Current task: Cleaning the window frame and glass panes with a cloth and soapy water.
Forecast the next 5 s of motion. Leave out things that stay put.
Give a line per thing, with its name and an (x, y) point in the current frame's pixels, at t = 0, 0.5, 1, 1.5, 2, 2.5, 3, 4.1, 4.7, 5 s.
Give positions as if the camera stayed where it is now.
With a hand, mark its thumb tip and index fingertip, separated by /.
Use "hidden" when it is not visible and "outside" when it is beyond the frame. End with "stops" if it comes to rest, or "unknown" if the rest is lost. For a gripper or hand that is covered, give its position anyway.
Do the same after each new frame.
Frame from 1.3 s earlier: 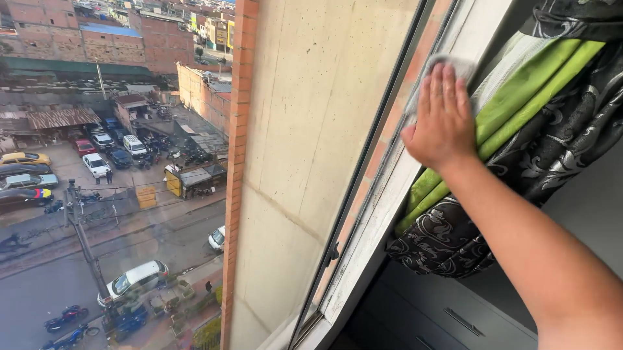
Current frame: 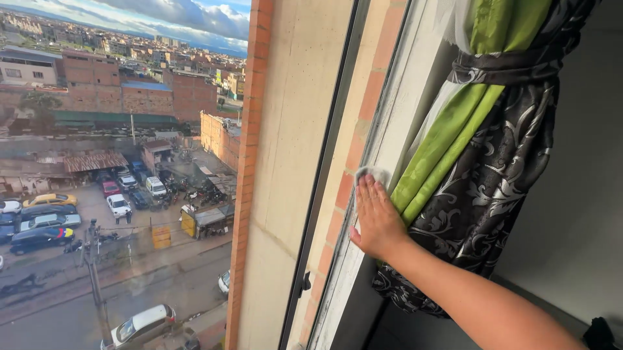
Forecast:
small gray-white cleaning cloth: (373, 179) (348, 227) (339, 243) (339, 255) (334, 280) (338, 269) (333, 280) (321, 330) (322, 328) outside
right hand: (353, 231)/(361, 190) (352, 241)/(343, 224) (361, 252)/(345, 237) (372, 284)/(357, 268) (381, 289)/(367, 271) (390, 291)/(388, 267) (391, 310)/(388, 287) (387, 326)/(383, 302) (384, 333)/(378, 311) (379, 336)/(372, 315)

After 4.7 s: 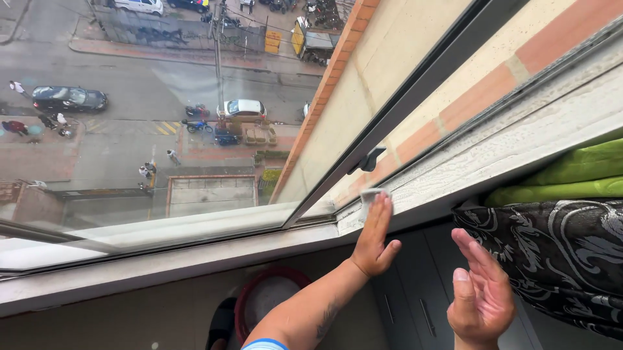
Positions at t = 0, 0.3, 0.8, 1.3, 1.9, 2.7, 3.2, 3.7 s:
small gray-white cleaning cloth: (374, 202) (345, 213) (345, 217) (339, 235) (351, 221) (363, 236) (401, 214) (430, 202)
left hand: (395, 236)/(380, 197) (376, 235)/(359, 204) (374, 232)/(356, 205) (345, 230)/(341, 216) (352, 225)/(351, 208) (365, 258)/(375, 242) (300, 260)/(309, 250) (269, 276)/(279, 270)
right hand: (459, 269)/(473, 241) (447, 265)/(457, 238) (440, 266)/(451, 239) (426, 268)/(434, 240) (422, 260)/(429, 234) (376, 246)/(359, 237) (394, 221)/(404, 216) (419, 214)/(427, 210)

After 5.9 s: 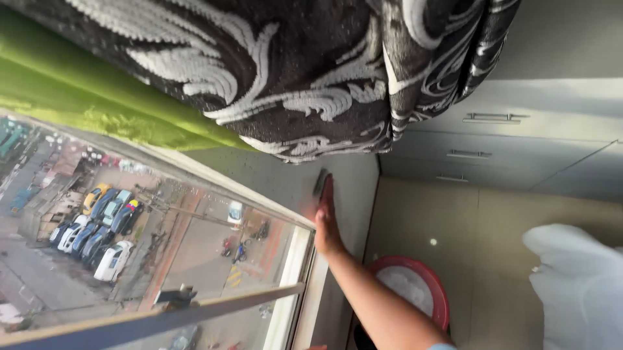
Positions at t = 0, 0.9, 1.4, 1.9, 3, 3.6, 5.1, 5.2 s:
small gray-white cleaning cloth: (321, 184) (333, 195) (291, 184) (220, 190) outside outside (221, 182) (197, 162)
green and black patterned curtain: (282, 68) (282, 68) (282, 68) outside hidden outside (304, 82) (304, 82)
right hand: (328, 199)/(333, 173) (330, 210)/(337, 190) (279, 217)/(288, 173) (193, 246)/(225, 163) outside outside (208, 245)/(229, 170) (197, 240)/(220, 158)

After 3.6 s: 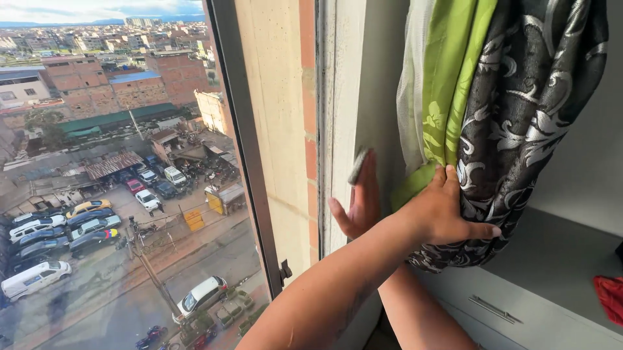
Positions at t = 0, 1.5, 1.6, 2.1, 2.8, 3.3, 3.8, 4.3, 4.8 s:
small gray-white cleaning cloth: (358, 166) (364, 228) (365, 213) (367, 265) (365, 285) (363, 282) (367, 261) (365, 277) (360, 255)
green and black patterned curtain: (496, 131) (444, 206) stops
left hand: (496, 235)/(443, 162) (329, 291)/(326, 244) (329, 293)/(326, 246) (330, 306)/(328, 265) (332, 306)/(337, 286) (331, 309)/(335, 292) (327, 311)/(338, 295) (310, 315)/(327, 304) (309, 325)/(327, 318)
right hand: (331, 185)/(364, 143) (335, 255)/(372, 224) (340, 247)/(376, 217) (345, 280)/(369, 256) (361, 293)/(370, 282) (365, 297)/(370, 285) (359, 282)/(372, 265) (351, 290)/(366, 272) (349, 279)/(367, 258)

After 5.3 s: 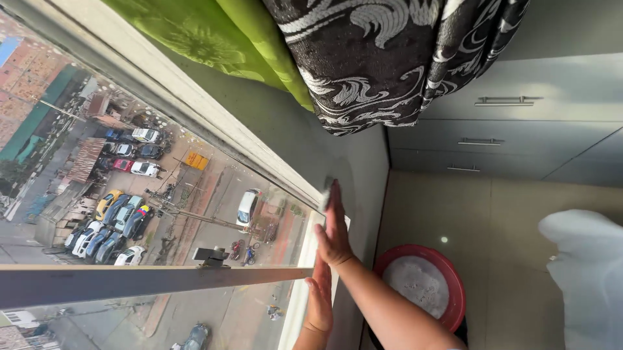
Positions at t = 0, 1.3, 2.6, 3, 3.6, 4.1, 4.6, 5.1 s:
small gray-white cleaning cloth: (327, 195) (273, 187) outside hidden (156, 114) (291, 183) (324, 201) (383, 268)
left hand: (304, 281)/(318, 250) (317, 269)/(330, 241) unknown
right hand: (318, 225)/(333, 188) (273, 196)/(271, 167) (22, 106)/outside unknown

